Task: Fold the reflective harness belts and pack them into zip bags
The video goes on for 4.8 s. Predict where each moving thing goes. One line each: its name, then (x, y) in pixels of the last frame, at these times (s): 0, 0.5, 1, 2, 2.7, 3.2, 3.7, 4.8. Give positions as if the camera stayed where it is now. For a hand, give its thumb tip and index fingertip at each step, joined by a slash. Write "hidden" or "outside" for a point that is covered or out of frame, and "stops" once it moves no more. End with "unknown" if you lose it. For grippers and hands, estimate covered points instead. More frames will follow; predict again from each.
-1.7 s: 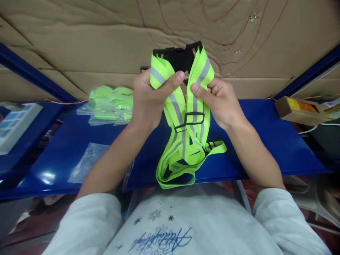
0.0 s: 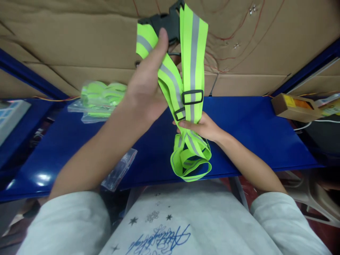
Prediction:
neon green reflective harness belt: (183, 96) (202, 117) (203, 129) (208, 133) (210, 143) (231, 109) (248, 57) (235, 74)
left hand: (173, 23)/(201, 39) (212, 71)/(214, 77) (218, 121)/(218, 104) (207, 107)/(205, 111) (195, 88)/(217, 90) (279, 37)/(249, 26) unknown
right hand: (178, 126)/(175, 123) (208, 95)/(196, 99) (202, 104)/(198, 104) (220, 88)/(215, 87) (239, 87)/(228, 79) unknown

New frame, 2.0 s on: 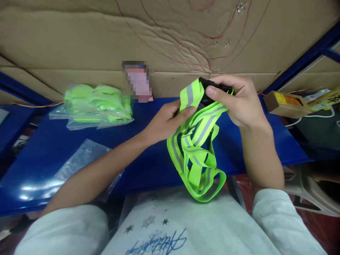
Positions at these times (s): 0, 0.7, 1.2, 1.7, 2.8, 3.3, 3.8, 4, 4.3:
neon green reflective harness belt: (199, 136) (200, 148) (218, 114) (232, 59) (223, 75) (208, 80) (202, 74) (200, 72) (201, 70)
left hand: (197, 109)/(197, 113) (180, 92)/(206, 92) (261, 38)/(232, 26) unknown
right hand: (208, 90)/(204, 89) (226, 90)/(216, 80) unknown

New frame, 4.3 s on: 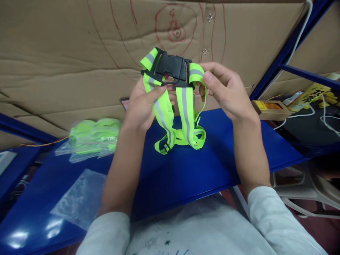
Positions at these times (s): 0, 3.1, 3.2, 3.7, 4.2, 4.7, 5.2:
neon green reflective harness belt: (178, 101) (180, 117) (180, 122) (184, 121) (185, 122) (177, 119) (181, 121)
left hand: (169, 85)/(164, 77) (193, 104)/(190, 90) (194, 109)/(193, 97) (199, 115)/(199, 108) (199, 123)/(200, 112) (191, 116)/(188, 108) (196, 122)/(196, 117)
right hand: (204, 71)/(193, 72) (187, 90)/(192, 77) (186, 100)/(185, 79) (185, 92)/(193, 100) unknown

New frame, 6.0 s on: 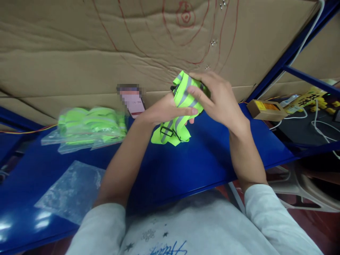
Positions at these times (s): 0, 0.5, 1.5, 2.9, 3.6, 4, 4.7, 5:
neon green reflective harness belt: (183, 108) (181, 122) (185, 129) (178, 116) (190, 118) (184, 118) (185, 125) (186, 128)
left hand: (203, 113)/(196, 114) (200, 122)/(195, 122) (196, 116)/(195, 116) (186, 129)/(191, 122) (199, 128)/(201, 120) (198, 125)/(196, 115) (197, 126)/(198, 117) (198, 131)/(197, 122)
right hand: (186, 90)/(184, 80) (180, 110)/(185, 102) (180, 105)/(187, 109) (177, 97)/(183, 100) (191, 89)/(186, 99) (185, 121)/(181, 94) (186, 112)/(187, 104) (189, 120)/(184, 107)

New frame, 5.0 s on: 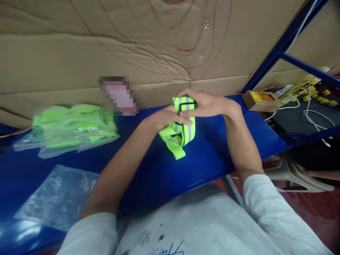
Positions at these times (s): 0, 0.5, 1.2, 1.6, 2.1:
neon green reflective harness belt: (181, 124) (182, 117) (184, 102) (187, 97) (184, 88)
left hand: (194, 126)/(192, 116) (192, 120)/(193, 112) (199, 117)/(201, 107) (201, 121)/(199, 116) (198, 116)/(191, 113)
right hand: (183, 116)/(178, 102) (181, 106)/(177, 95) (176, 88)/(184, 85) (181, 79)/(184, 83) (182, 64)/(182, 82)

